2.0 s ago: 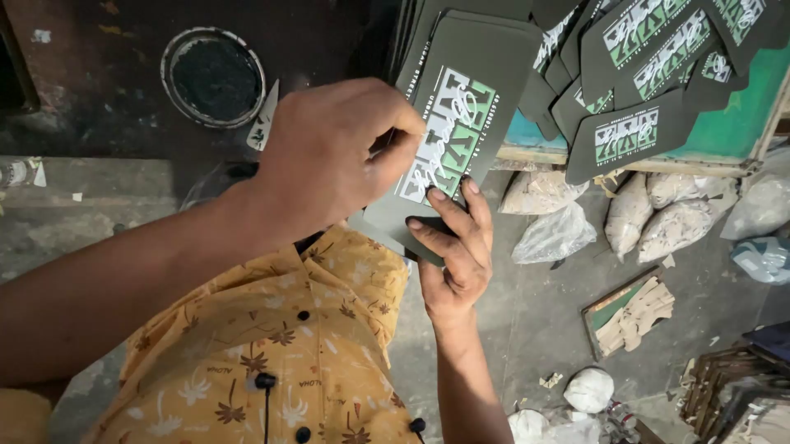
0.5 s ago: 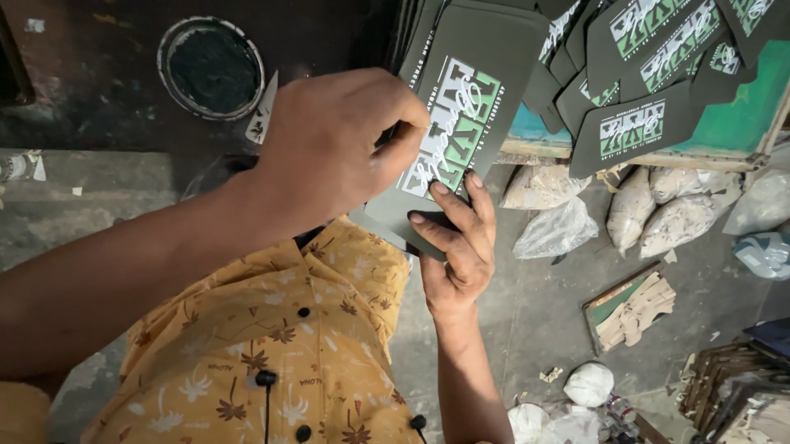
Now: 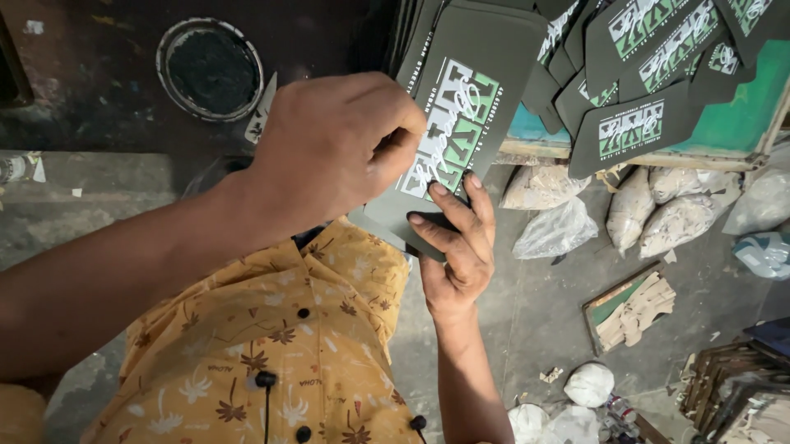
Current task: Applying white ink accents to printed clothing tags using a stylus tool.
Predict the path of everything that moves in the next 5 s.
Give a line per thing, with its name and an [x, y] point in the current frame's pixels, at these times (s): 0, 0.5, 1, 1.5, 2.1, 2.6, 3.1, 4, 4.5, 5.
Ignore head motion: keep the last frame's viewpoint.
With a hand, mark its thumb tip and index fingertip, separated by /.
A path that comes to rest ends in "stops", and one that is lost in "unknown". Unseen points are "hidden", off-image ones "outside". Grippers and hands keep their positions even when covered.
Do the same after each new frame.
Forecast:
thin needle-like stylus: hidden hidden hidden hidden [147, 31] [414, 114] [384, 86] [327, 33] [218, 48] [138, 59]
dark green printed tag: [453, 131] [453, 131] [456, 140] [456, 134] [466, 139] [448, 150] [454, 152] [450, 152] [455, 153] [447, 156]
left hand: [412, 130]/[402, 132] [414, 128]/[399, 130] [199, 67]/[185, 64] [203, 69]/[194, 58] [206, 57]/[195, 43] [402, 117]/[398, 104] [443, 115]/[438, 111] [321, 40]/[316, 35] [197, 65]/[186, 55] [187, 75]/[178, 71]
right hand: [423, 233]/[415, 223] [425, 233]/[415, 224] [431, 238]/[421, 227] [441, 256]/[425, 229] [444, 260]/[431, 233] [419, 255]/[407, 243] [413, 255]/[406, 245] [412, 253]/[401, 243] [422, 258]/[409, 244] [417, 261]/[403, 246]

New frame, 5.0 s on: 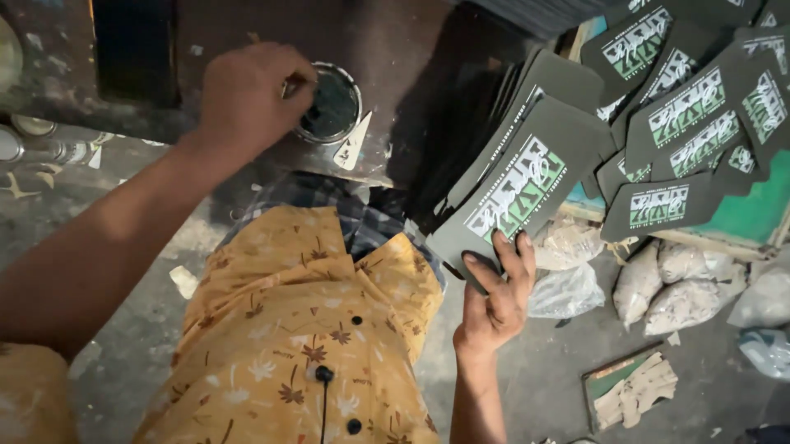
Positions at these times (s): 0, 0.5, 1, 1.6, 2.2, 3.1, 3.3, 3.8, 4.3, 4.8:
thin needle-like stylus: [281, 68] [345, 92] [423, 121] hidden hidden hidden hidden hidden hidden hidden
left hand: [314, 87]/[308, 83] [326, 107]/[325, 100] [427, 120]/[419, 106] [563, 171]/[566, 165] [561, 168]/[563, 165] [502, 202]/[506, 191] [488, 209]/[496, 201] [482, 207]/[484, 207] stops

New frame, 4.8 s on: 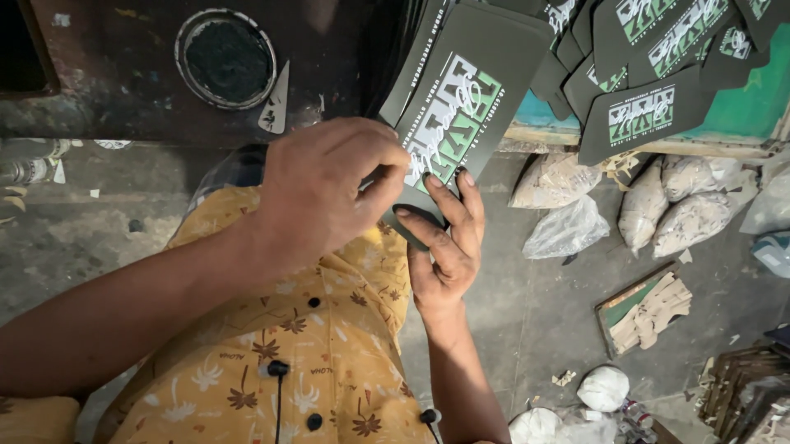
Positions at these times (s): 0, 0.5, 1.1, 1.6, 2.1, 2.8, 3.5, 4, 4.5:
dark green printed tag: hidden hidden hidden hidden hidden [444, 141] [457, 117] hidden hidden
dark green printed tag: hidden hidden hidden hidden hidden outside outside outside [458, 98]
left hand: [402, 160]/[395, 159] [401, 161]/[394, 160] [397, 151]/[386, 148] [396, 147]/[384, 146] [396, 149]/[384, 148] [234, 129]/[222, 122] [238, 143]/[228, 127] [228, 129]/[217, 121] [222, 66]/[215, 57]

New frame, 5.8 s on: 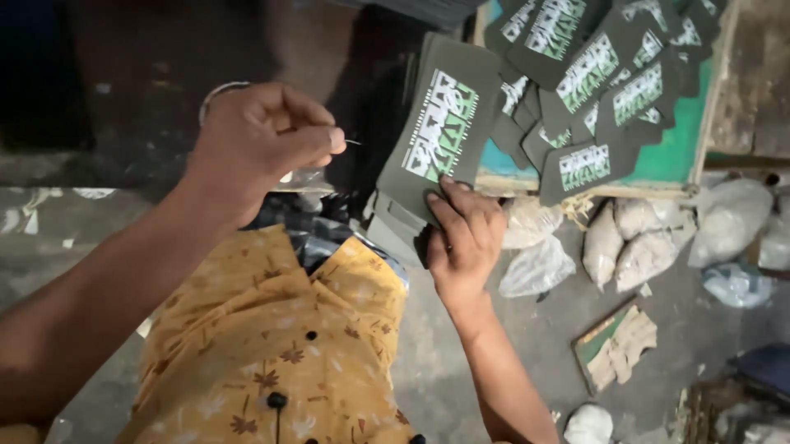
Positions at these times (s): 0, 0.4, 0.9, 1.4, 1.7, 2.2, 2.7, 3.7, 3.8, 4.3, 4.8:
thin needle-like stylus: [346, 141] [422, 140] hidden hidden hidden hidden hidden hidden hidden hidden hidden
dark green printed tag: [441, 130] [440, 167] [443, 168] [442, 167] [442, 167] [443, 170] [447, 170] [436, 165] stops
left hand: [335, 133]/[328, 127] [419, 146]/[410, 139] [430, 143]/[425, 135] [430, 142]/[425, 138] [428, 142]/[426, 139] [454, 131]/[447, 130] [463, 134]/[457, 129] [406, 169]/[406, 164] [405, 168]/[403, 164] [402, 169]/[399, 167] [402, 171]/[395, 168]
right hand: [443, 221]/[441, 196] [432, 256]/[425, 228] [418, 247]/[421, 228] [414, 246]/[419, 227] stops

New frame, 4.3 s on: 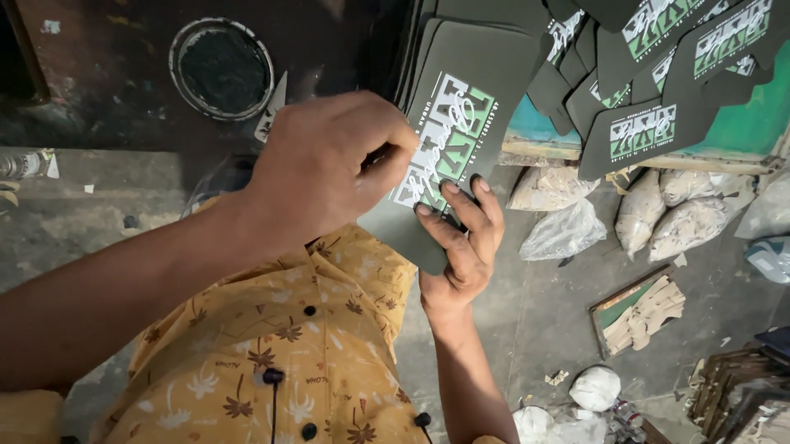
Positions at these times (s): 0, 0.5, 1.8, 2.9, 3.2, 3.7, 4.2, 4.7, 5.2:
left hand: [405, 149]/[400, 148] [405, 151]/[395, 149] [225, 98]/[219, 89] [410, 149]/[401, 140] [404, 143]/[395, 141] [406, 145]/[393, 142] [406, 149]/[393, 145] [408, 146]/[392, 145] [403, 150]/[392, 146]

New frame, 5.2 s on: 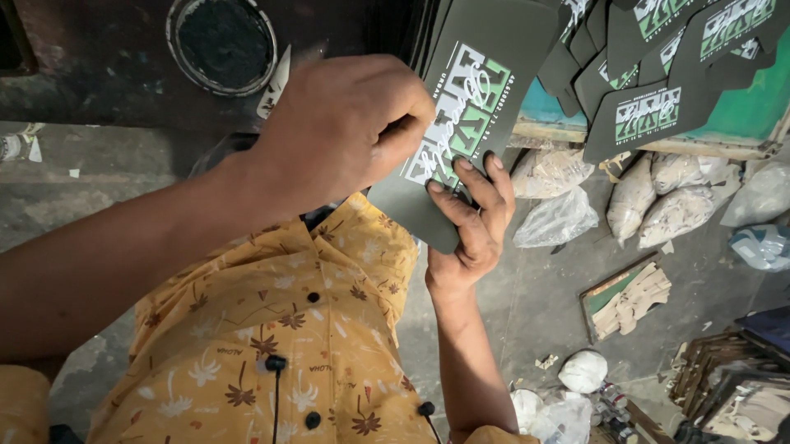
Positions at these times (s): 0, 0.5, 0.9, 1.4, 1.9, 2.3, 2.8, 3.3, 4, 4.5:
dark green printed tag: [463, 118] [462, 119] [460, 119] [465, 115] [466, 111] [468, 111] [467, 112] [479, 121] stops
left hand: [420, 127]/[409, 121] [423, 119]/[408, 117] [421, 122]/[402, 120] [406, 157]/[398, 152] [418, 151]/[403, 143] [417, 153]/[402, 149] [333, 84]/[326, 82] [212, 83]/[203, 78] [230, 87]/[222, 82] [249, 86]/[244, 78]
right hand: [434, 208]/[431, 189] [433, 209]/[430, 190] [432, 210]/[430, 190] [415, 216]/[423, 176] [416, 207]/[421, 174] [416, 207]/[421, 173] [416, 209]/[421, 175] [434, 215]/[442, 198] [433, 213]/[440, 196] [433, 214]/[438, 192]

